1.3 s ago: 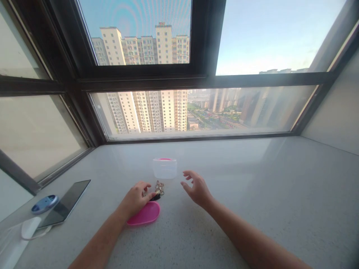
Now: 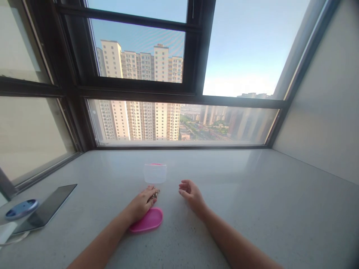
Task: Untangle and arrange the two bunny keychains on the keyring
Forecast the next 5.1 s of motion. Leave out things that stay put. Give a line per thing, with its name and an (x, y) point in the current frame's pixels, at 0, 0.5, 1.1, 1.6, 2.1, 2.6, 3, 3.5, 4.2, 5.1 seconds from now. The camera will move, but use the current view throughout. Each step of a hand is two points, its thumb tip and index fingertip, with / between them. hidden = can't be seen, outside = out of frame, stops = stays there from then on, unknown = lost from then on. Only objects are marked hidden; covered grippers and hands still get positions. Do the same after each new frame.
clear plastic box with pink handle: (155, 173) (156, 174) (181, 178) stops
pink oval lid: (146, 220) (159, 243) (159, 238) (160, 232) stops
wire bunny keychain: hidden hidden hidden (165, 206) (164, 203) (162, 196) (164, 197) (164, 196) (160, 193) (165, 190)
wire bunny keychain: hidden hidden hidden (174, 212) (176, 217) (177, 206) (180, 204) (177, 202) (180, 198) (179, 196)
black hair clip: (148, 202) (155, 205) (163, 210) (161, 217) stops
gold metal clips: (154, 196) (169, 214) (169, 210) (165, 211) stops
left hand: (156, 199)/(160, 189) (171, 220)/(178, 207) (169, 214)/(174, 205) (165, 208)/(168, 199) (164, 205)/(164, 206) (163, 195)/(162, 197) (166, 199)/(166, 197) (166, 198)/(165, 201) (162, 196)/(165, 196) (167, 198)/(167, 196)
right hand: (181, 190)/(181, 183) (158, 182)/(167, 164) (187, 186)/(191, 168) (186, 207)/(183, 200) (181, 217)/(177, 217) (177, 204)/(177, 207) (177, 207)/(177, 204) (177, 203)/(173, 204) (178, 200)/(177, 203) (177, 206)/(175, 200)

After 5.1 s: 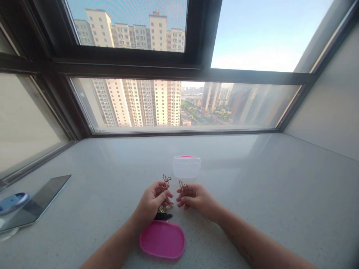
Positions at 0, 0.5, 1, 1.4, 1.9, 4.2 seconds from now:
left hand: (169, 191)/(169, 188) (166, 190)/(164, 188) (171, 193)/(170, 190) (170, 191)/(168, 192) (174, 195)/(174, 195) unknown
right hand: (181, 200)/(178, 192) (180, 202)/(177, 195) (180, 203)/(177, 198) (180, 203)/(177, 199) (178, 198)/(175, 198) (186, 193)/(185, 196)

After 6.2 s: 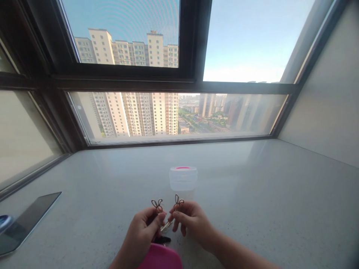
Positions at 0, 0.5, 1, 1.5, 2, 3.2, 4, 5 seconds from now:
wire bunny keychain: (158, 207) (155, 199) (155, 197) (155, 196) (159, 198) stops
left hand: (167, 213)/(168, 218) (160, 206)/(163, 208) (159, 204)/(162, 207) (160, 204)/(163, 205) stops
right hand: (173, 214)/(171, 215) (175, 215)/(171, 212) (177, 208)/(173, 206) (177, 209)/(173, 208) (176, 211)/(173, 210) (175, 213)/(172, 211) stops

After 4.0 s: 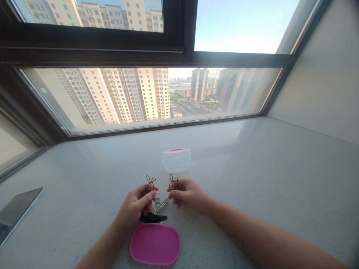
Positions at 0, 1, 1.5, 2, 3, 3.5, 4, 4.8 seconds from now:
left hand: (156, 191)/(158, 190) (155, 190)/(157, 189) (154, 189)/(153, 189) (153, 189)/(153, 186) (153, 188)/(151, 187) (154, 189)/(152, 188) (155, 189)/(152, 189) (154, 188)/(155, 187)
right hand: (170, 195)/(168, 191) (170, 196)/(168, 194) (170, 201)/(167, 186) (168, 200)/(166, 180) (168, 199)/(171, 188) (168, 199)/(171, 189) (168, 201)/(171, 192) (168, 200)/(165, 198)

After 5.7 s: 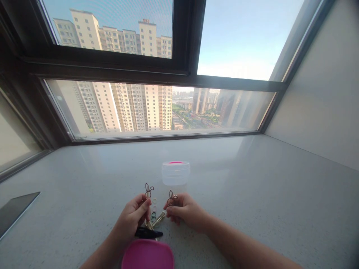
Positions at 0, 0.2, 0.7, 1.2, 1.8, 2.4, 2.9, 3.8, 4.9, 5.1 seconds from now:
wire bunny keychain: (149, 191) (148, 192) (147, 193) (144, 198) (145, 196) (146, 194) stops
wire bunny keychain: (172, 198) (171, 195) (174, 202) (173, 202) (172, 203) (168, 196) (169, 192) stops
right hand: (166, 210)/(165, 210) (167, 209)/(165, 210) (167, 215)/(162, 211) (169, 216)/(162, 211) (166, 217)/(162, 214) (167, 209)/(165, 217) (169, 203)/(167, 212) (170, 200)/(169, 208) (170, 199)/(171, 208) (170, 200)/(172, 209)

